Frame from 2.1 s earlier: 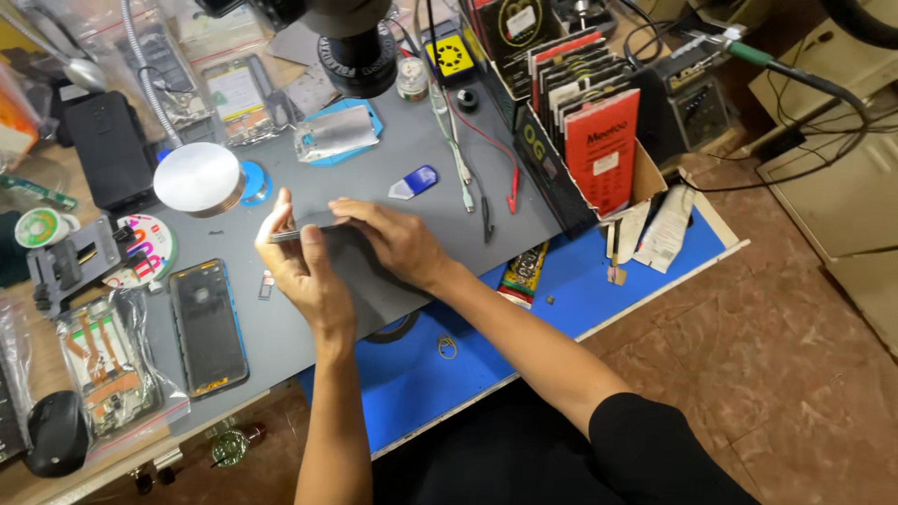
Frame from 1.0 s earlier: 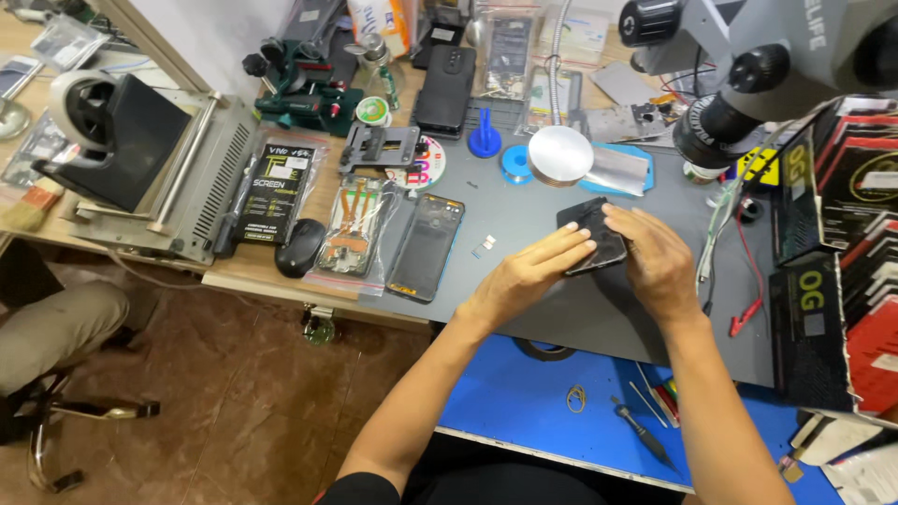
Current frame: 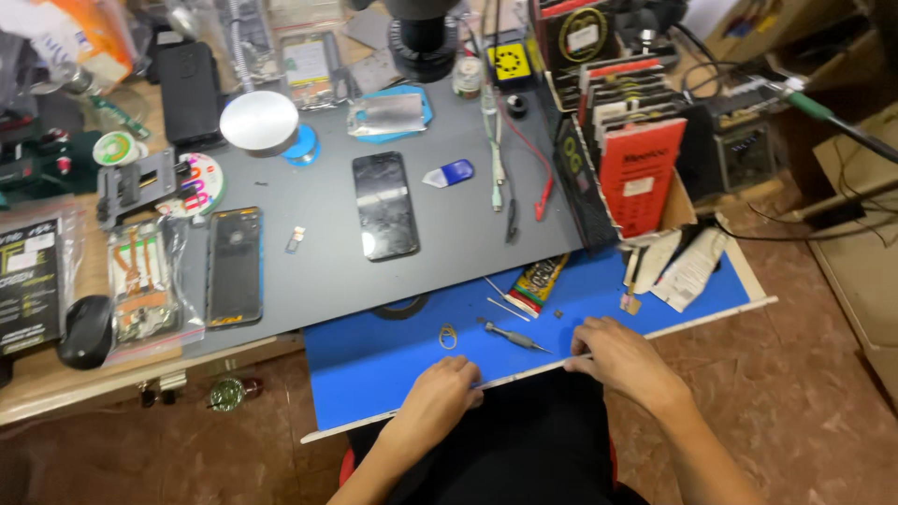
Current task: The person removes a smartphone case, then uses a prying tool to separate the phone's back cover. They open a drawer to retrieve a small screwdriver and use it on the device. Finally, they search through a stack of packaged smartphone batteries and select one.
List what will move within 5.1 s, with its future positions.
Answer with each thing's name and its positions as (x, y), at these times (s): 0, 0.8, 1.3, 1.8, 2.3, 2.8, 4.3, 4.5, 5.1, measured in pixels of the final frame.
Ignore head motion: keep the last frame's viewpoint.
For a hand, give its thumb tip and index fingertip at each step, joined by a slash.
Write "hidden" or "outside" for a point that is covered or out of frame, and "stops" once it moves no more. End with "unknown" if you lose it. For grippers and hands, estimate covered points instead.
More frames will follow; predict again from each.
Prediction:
wide blue-lined drawer: (526, 330) (513, 318) (514, 327) (532, 330) (542, 309) (525, 281) stops
small white tool drawer: (147, 384) (147, 384) (147, 384) (147, 384) (147, 384) (147, 384) (164, 431) (166, 435) (162, 439)
left hand: (480, 395)/(474, 383) (475, 428)/(461, 423) (558, 371)/(548, 354) (484, 400)/(474, 378) (480, 369)/(469, 360) (320, 340)/(313, 339) (154, 423)/(163, 408) (135, 432)/(144, 421) (117, 487)/(122, 485)
right hand: (568, 367)/(580, 359) (559, 404)/(571, 387) (570, 402)/(580, 393) (595, 429)/(600, 409) (580, 370)/(595, 366) (469, 337)/(467, 331) (290, 492)/(328, 467) (262, 464)/(278, 453) outside

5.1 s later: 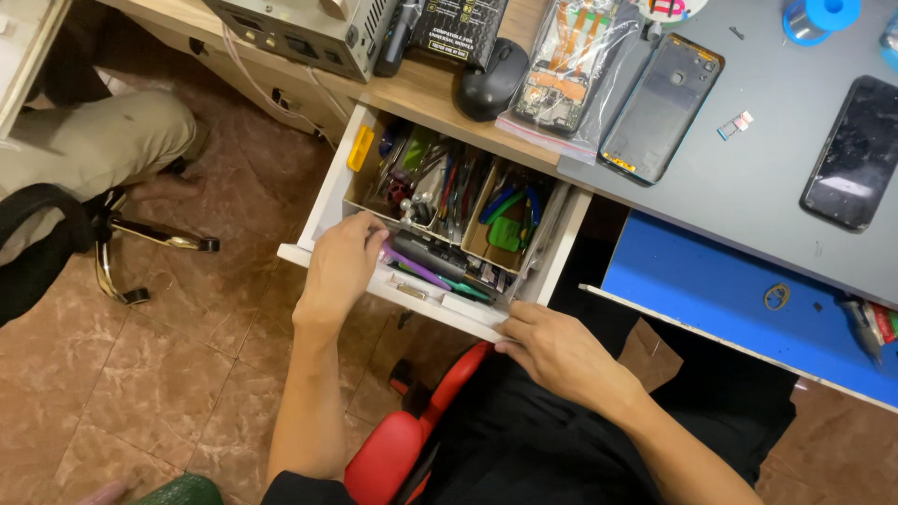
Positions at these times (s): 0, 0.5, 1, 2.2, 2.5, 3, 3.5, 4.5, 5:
small white tool drawer: (442, 222) (434, 238) (434, 236) (434, 236) (434, 236) (440, 238) (441, 232) (459, 154) (459, 154)
left hand: (385, 235)/(383, 235) (384, 277)/(379, 266) (383, 278)/(386, 279) (390, 284)/(375, 274) (403, 275)/(380, 267) (373, 273)/(385, 280) (377, 258)/(385, 265) (756, 135)/(739, 108) (733, 98)/(722, 99)
right hand: (497, 345)/(507, 343) (483, 378)/(482, 364) (487, 313)/(487, 308) (460, 317)/(464, 315) (452, 321)/(449, 314) (446, 370)/(448, 339) (460, 348)/(473, 328) outside outside

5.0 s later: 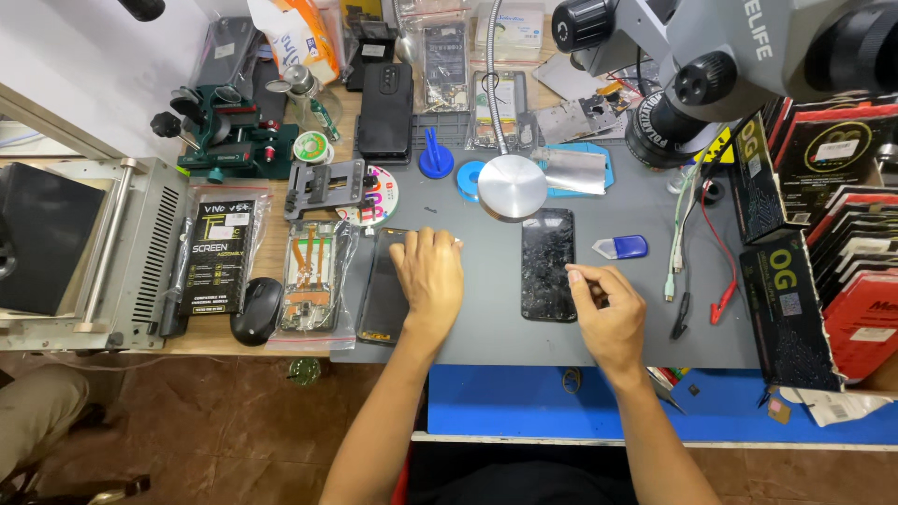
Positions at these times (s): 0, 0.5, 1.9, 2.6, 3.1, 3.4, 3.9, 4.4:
white handheld magnifier: hidden hidden outside outside outside outside (596, 268) (643, 273)
left hand: (460, 247)/(450, 252) (471, 228)/(467, 230) (469, 288)/(469, 280) (60, 310)/(26, 294) outside outside (522, 294)/(512, 263) (575, 277)/(526, 222)
right hand: (575, 275)/(570, 268) (576, 277)/(568, 273) (497, 288)/(488, 284) (163, 285)/(145, 258) (67, 306)/(52, 269) (78, 317)/(73, 283) (580, 275)/(609, 259) (624, 283)/(650, 270)

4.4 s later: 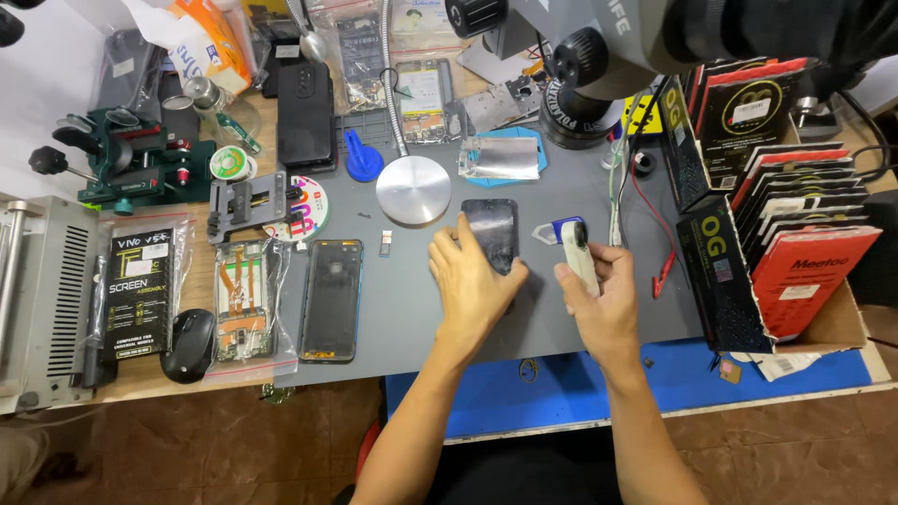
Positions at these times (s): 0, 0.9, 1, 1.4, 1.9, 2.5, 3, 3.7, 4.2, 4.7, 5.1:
black smartphone with cracked screen: (491, 245) (496, 255) (498, 252) (488, 241) (471, 238) (471, 225) stops
white handheld magnifier: (578, 255) (551, 239) (544, 240) (542, 233) (550, 256) (552, 259) (507, 270) (515, 273) stops
left hand: (516, 266)/(460, 216) (499, 256)/(471, 207) (499, 252)/(472, 210) (465, 235)/(446, 207) (431, 227)/(438, 199) (433, 216)/(479, 197) stops
right hand: (560, 268)/(586, 251) (539, 253)/(553, 226) (535, 253)/(550, 222) (533, 244)/(552, 214) (539, 270)/(561, 240) (540, 272)/(568, 240) (493, 283)/(516, 249) (501, 287)/(525, 250) (503, 290)/(528, 253) stops

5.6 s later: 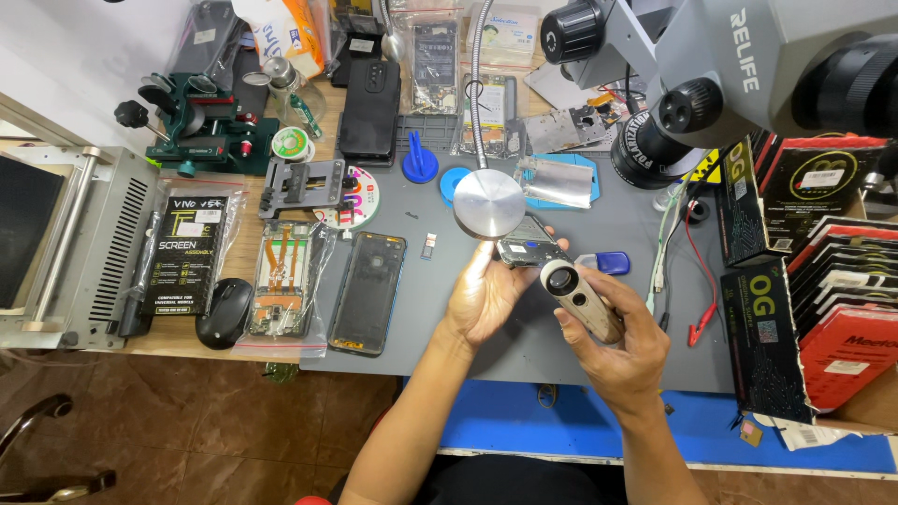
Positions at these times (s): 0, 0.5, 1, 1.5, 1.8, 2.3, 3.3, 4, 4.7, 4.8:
black smartphone with cracked screen: (526, 243) (527, 243) (527, 243) (528, 244) (515, 249) (523, 286) (495, 269) stops
white handheld magnifier: (581, 299) (580, 300) (581, 301) (601, 291) (631, 274) (646, 252) (655, 255) stops
cardboard box of red and black packets: (814, 324) (814, 324) (814, 324) (814, 324) (814, 324) (814, 324) (814, 324) (803, 324) (718, 397) (745, 382)
left hand: (492, 228)/(535, 218) (492, 227)/(533, 218) (491, 227)/(533, 219) (490, 229)/(534, 219) (485, 230)/(526, 214) (523, 288)/(539, 262) (480, 273)/(464, 228) (601, 294)/(606, 258) (700, 466)/(683, 393) (737, 454)/(717, 386)
right hand: (561, 313)/(589, 278) (560, 314)/(592, 279) (559, 314)/(592, 279) (579, 309)/(621, 277) (634, 271)/(639, 264) (637, 255)/(664, 238) (596, 336)/(592, 311) (879, 421)/(853, 393) (888, 379)/(829, 353) outside

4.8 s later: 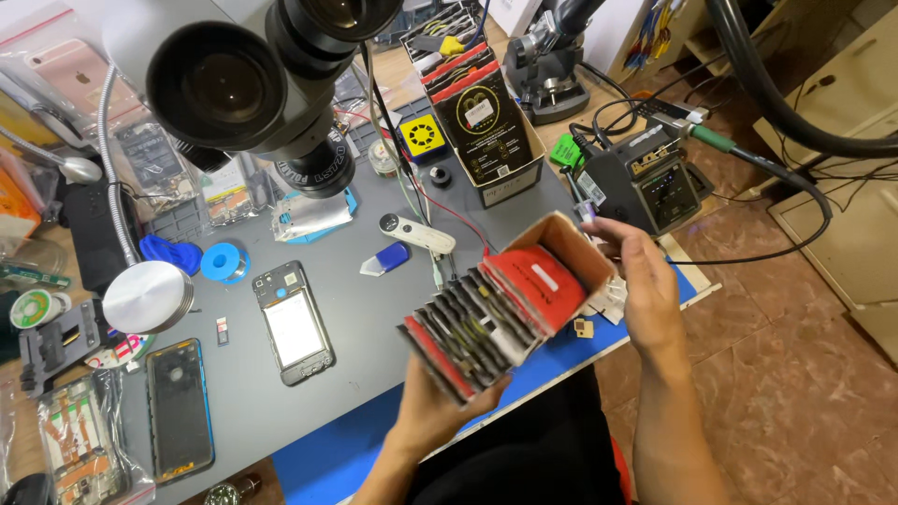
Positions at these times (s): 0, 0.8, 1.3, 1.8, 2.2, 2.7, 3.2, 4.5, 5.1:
cardboard box of red and black packets: (508, 309) (548, 242) (557, 230) (558, 231) (558, 231) (555, 238) (524, 255) (509, 248) (490, 262)
left hand: (508, 378)/(477, 328) (560, 325)/(477, 264) (503, 269)/(483, 223) (499, 295)/(506, 293) (516, 311)/(494, 228) (523, 317)/(474, 259) (524, 322)/(432, 252) (480, 297)/(461, 256) (434, 270)/(429, 254)
right hand: (633, 236)/(592, 223) (549, 258)/(612, 170) (568, 233)/(639, 175) (611, 252)/(618, 212) (579, 287)/(597, 237) (591, 247)/(652, 172) (580, 268)/(586, 224) (611, 233)/(600, 206) (556, 328)/(572, 314)

